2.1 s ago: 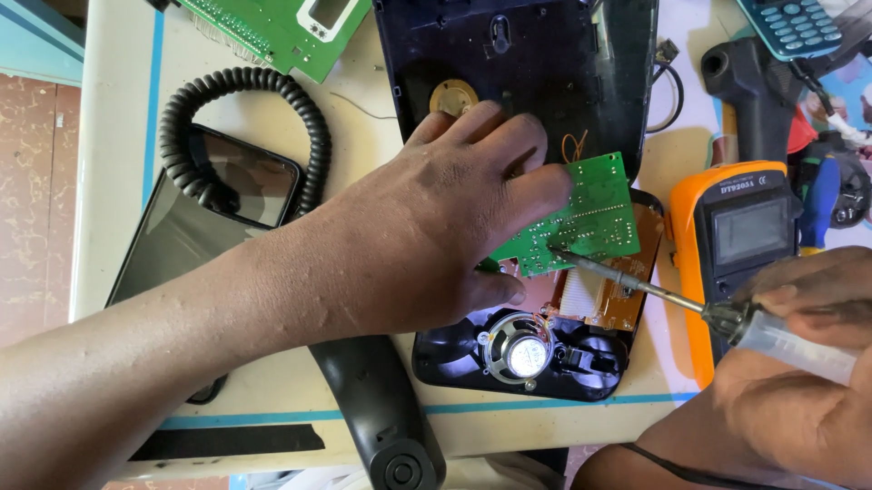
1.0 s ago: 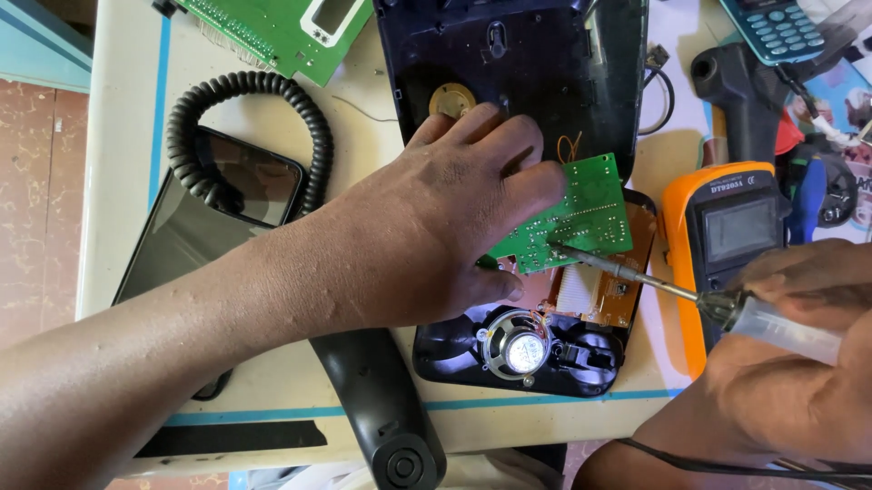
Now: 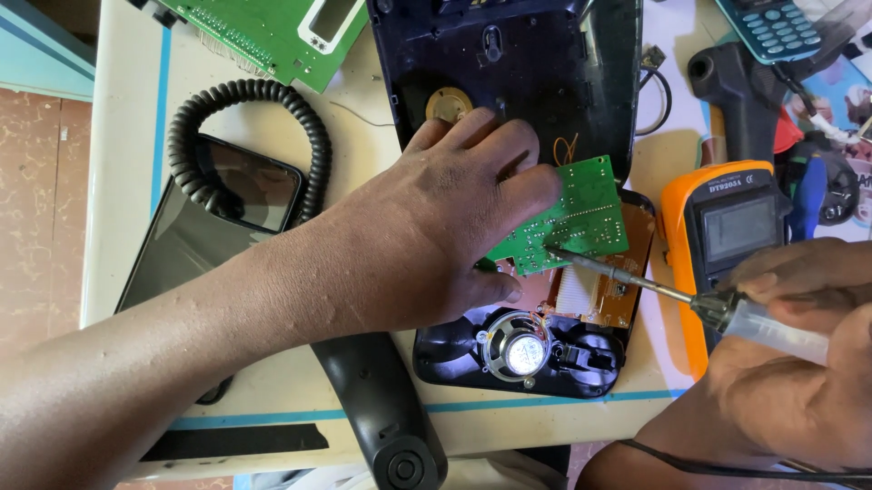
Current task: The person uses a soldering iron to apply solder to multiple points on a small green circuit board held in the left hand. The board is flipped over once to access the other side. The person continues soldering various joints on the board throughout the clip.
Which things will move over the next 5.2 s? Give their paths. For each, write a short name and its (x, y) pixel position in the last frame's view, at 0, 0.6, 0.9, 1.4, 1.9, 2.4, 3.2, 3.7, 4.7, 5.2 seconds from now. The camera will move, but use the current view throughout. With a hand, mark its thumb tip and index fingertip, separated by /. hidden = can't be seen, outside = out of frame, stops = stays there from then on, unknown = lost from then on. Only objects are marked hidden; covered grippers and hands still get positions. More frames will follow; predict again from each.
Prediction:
soldering iron with clear handle: (737, 317) (736, 317) (744, 322) (742, 326) (741, 327) (740, 324) (741, 328) (754, 328) (747, 306) (750, 309)
right hand: (862, 344)/(794, 342) (859, 342)/(787, 339) (863, 341)/(788, 337) (863, 339)/(787, 339) (857, 331)/(782, 332) (859, 321)/(781, 322) (867, 329)/(783, 329) (871, 322)/(783, 325) (860, 297)/(771, 307) (869, 295)/(778, 306)

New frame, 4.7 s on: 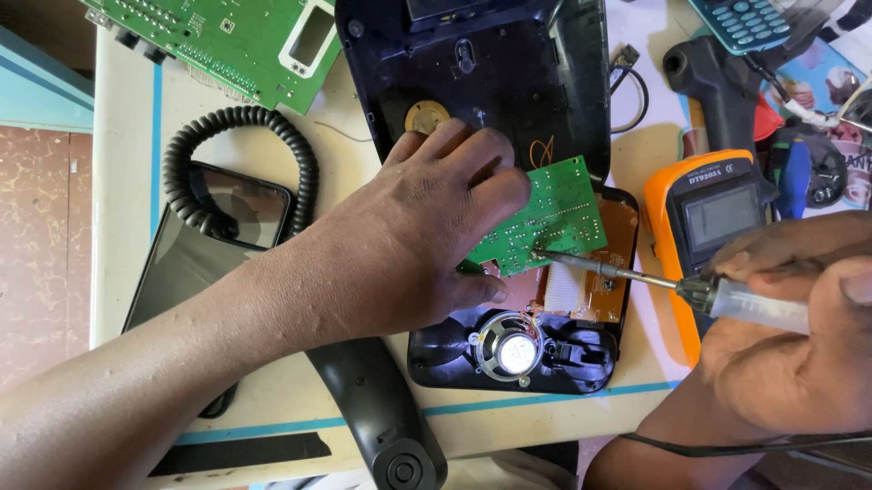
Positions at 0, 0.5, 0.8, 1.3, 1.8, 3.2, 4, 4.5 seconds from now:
right hand: (828, 281)/(746, 296) (835, 279)/(753, 295) (841, 281)/(754, 299) (841, 274)/(755, 295) (843, 275)/(754, 297) (854, 278)/(757, 301) (852, 272)/(756, 297) (847, 271)/(752, 298)

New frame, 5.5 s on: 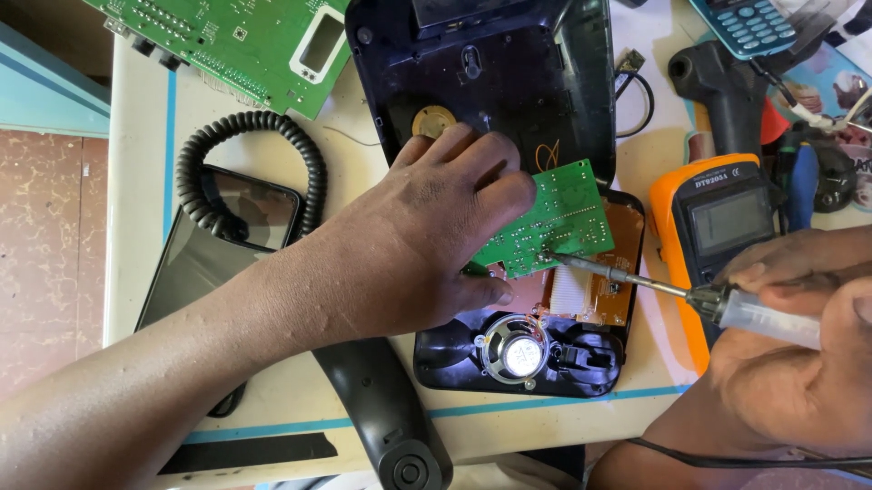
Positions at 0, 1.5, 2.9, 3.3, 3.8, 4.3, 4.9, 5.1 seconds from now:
soldering iron with clear handle: (732, 306) (742, 248) outside outside outside outside (870, 158) (870, 158)
small green circuit board: (542, 222) (538, 218) (526, 217) (527, 218) (527, 219) (532, 219) (523, 209) (514, 207)
left hand: (509, 299)/(515, 215) (497, 283)/(512, 209) (500, 263)/(522, 182) (500, 256)/(521, 185) (497, 252)/(522, 182) (500, 250)/(530, 182) (491, 243)/(517, 176) (484, 240)/(508, 174)
right hand: (857, 276)/(757, 305) outside/(862, 260) outside outside outside outside outside outside

